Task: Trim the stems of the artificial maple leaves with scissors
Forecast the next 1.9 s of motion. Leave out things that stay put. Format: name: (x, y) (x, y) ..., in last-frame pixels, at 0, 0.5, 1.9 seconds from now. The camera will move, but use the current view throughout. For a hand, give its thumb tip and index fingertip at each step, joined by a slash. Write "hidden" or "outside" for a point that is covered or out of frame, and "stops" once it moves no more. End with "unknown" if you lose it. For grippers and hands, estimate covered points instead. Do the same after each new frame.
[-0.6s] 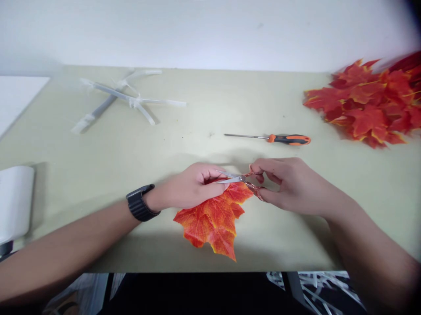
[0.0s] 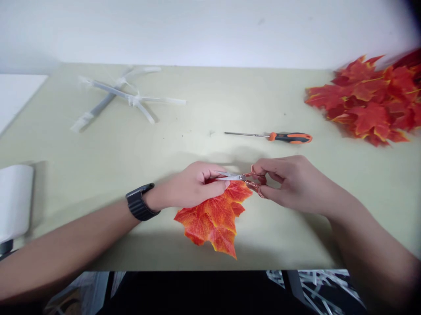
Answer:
left hand: (227, 185)/(218, 193) (226, 186)/(223, 195) (222, 178)/(221, 190)
right hand: (258, 184)/(259, 186) (259, 188)/(262, 185) (246, 192)/(252, 179)

